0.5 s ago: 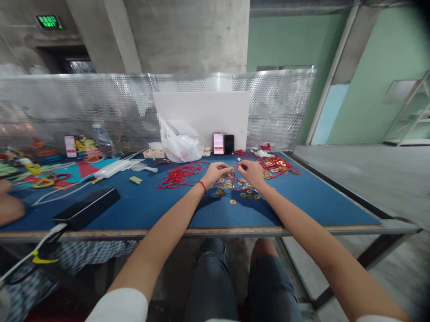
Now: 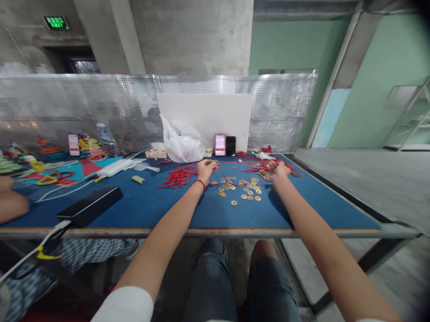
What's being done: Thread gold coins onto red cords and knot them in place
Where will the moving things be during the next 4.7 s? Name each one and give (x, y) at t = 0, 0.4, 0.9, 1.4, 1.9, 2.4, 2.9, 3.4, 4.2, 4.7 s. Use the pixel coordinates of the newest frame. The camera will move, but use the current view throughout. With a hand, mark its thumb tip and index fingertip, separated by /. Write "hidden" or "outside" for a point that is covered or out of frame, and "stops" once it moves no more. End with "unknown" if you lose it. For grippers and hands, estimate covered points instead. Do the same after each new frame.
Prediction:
red cord strung with gold coins: (214, 168) (218, 167) (224, 170) (221, 171) (222, 173) (224, 176) (229, 174) (231, 175) (231, 176) (228, 172)
left hand: (215, 163)/(214, 162) (221, 163)/(218, 163) (225, 166)/(223, 165) (222, 165)/(219, 165) (227, 170)/(224, 169) (229, 172)/(227, 172) (232, 171)/(228, 171) (234, 173)/(231, 173) (236, 175)/(233, 174) (232, 171)/(228, 170)
right hand: (279, 162)/(278, 162) (267, 164)/(267, 163) (230, 180)/(226, 176) (244, 163)/(241, 157) (273, 152)/(271, 151) (263, 152)/(261, 157) (237, 175)/(239, 182) (235, 175)/(237, 182) (235, 175)/(235, 175) (262, 157)/(266, 161)

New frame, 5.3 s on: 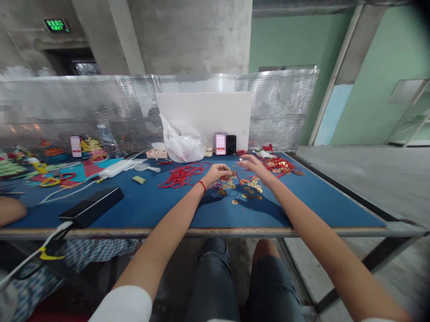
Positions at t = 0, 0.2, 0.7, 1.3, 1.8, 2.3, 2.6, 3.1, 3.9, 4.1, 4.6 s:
red cord strung with gold coins: (228, 177) (228, 178) (230, 183) (224, 184) (223, 183) (227, 183) (228, 182) (220, 174) (220, 172) (220, 172) (224, 173)
gold coin: hidden hidden hidden (232, 182) (238, 180) (234, 176) (234, 176) (224, 168) (224, 166) (224, 167) (228, 168)
left hand: (233, 173)/(229, 173) (234, 175)/(231, 175) (239, 178)/(237, 177) (232, 181)/(228, 179) (231, 179)/(227, 178) (235, 178)/(232, 178) (235, 179)/(232, 178) (226, 167)/(223, 165) (226, 165)/(223, 163) (226, 165)/(223, 164) (230, 168)/(227, 168)
right hand: (243, 164)/(243, 159) (232, 177)/(234, 180) (239, 174)/(244, 179) (234, 186)/(231, 184) (239, 181)/(239, 182) (235, 176)/(235, 178) (235, 176)/(236, 178) (250, 159)/(248, 157) (274, 151)/(275, 150) (280, 152)/(278, 152) (238, 168)/(237, 167)

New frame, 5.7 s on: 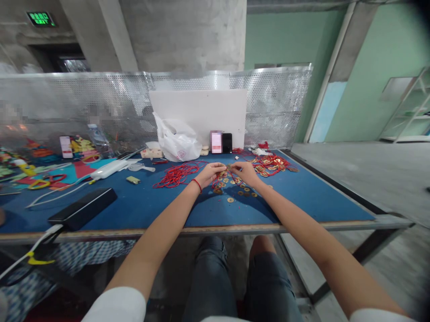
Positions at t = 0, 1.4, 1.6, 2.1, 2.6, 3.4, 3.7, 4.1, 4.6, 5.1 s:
red cord strung with gold coins: (224, 173) (227, 174) (227, 174) (217, 167) (216, 168) (219, 171) (219, 171) (219, 171) (215, 167) (218, 169)
gold coin: (227, 168) (229, 170) (229, 169) (219, 162) hidden hidden hidden hidden hidden hidden
left hand: (227, 169)/(225, 168) (231, 172)/(229, 171) (232, 172)/(229, 171) (221, 162)/(216, 162) (220, 162)/(215, 162) (223, 165)/(219, 165) (224, 165)/(219, 166) (224, 165)/(219, 166) (218, 162)/(215, 162) (223, 165)/(219, 166)
right hand: (231, 169)/(229, 171) (231, 169)/(231, 174) (231, 169)/(231, 173) (252, 156)/(250, 157) (267, 160)/(268, 159) (228, 175)/(225, 171) (229, 176)/(225, 173) (228, 178)/(224, 176) (262, 147)/(262, 145) (267, 147)/(267, 148)

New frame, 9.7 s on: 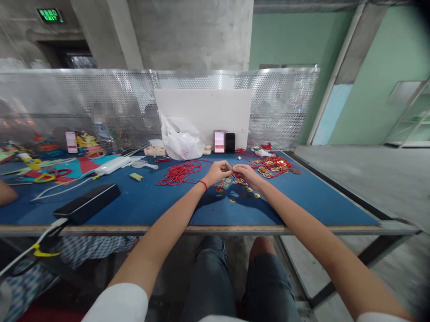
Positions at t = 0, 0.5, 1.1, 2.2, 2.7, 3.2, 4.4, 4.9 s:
red cord strung with gold coins: (230, 174) (230, 174) (226, 176) (222, 184) (222, 184) (224, 182) (221, 174) (222, 175)
gold coin: hidden hidden hidden (236, 181) (236, 180) (232, 175) (226, 166) (227, 166)
left hand: (235, 173)/(231, 172) (234, 173)/(229, 172) (232, 173)/(228, 172) (235, 181)/(231, 180) (232, 181)/(230, 178) (231, 178)/(231, 176) (228, 167)/(225, 166) (228, 168)/(225, 167)
right hand: (233, 170)/(234, 171) (240, 163)/(242, 165) (251, 157)/(258, 153) (237, 184)/(234, 181) (238, 180)/(239, 180) (234, 173)/(234, 179) (256, 149)/(256, 157) (240, 166)/(239, 162)

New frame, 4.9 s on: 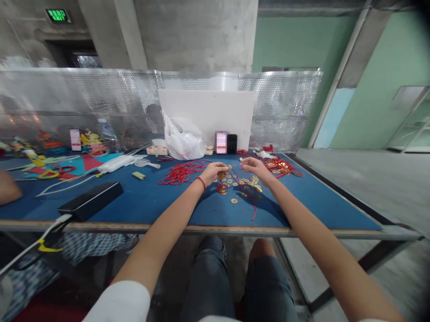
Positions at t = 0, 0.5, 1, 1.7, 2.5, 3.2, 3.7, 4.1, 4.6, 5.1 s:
red cord strung with gold coins: (224, 175) (224, 175) (222, 175) (222, 174) (227, 175) (230, 176) (231, 175) (219, 169) (216, 169) (224, 170)
gold coin: (229, 167) (230, 169) (227, 168) (226, 167) (232, 169) (234, 170) (234, 170) (223, 163) (219, 164) hidden
left hand: (230, 169)/(227, 168) (231, 170)/(228, 168) (229, 170)/(226, 168) (228, 168)/(225, 166) (232, 170)/(231, 169) (233, 171)/(232, 170) (236, 173)/(235, 173) (224, 163)/(221, 163) (221, 163)/(217, 163) (227, 166)/(225, 166)
right hand: (242, 167)/(241, 163) (249, 158)/(250, 165) (271, 145)/(270, 153) (271, 159)/(274, 156) (237, 171)/(237, 172) (236, 171)/(234, 173) (238, 172)/(236, 174) (266, 157)/(265, 158) (270, 159)/(271, 159) (248, 172)/(253, 172)

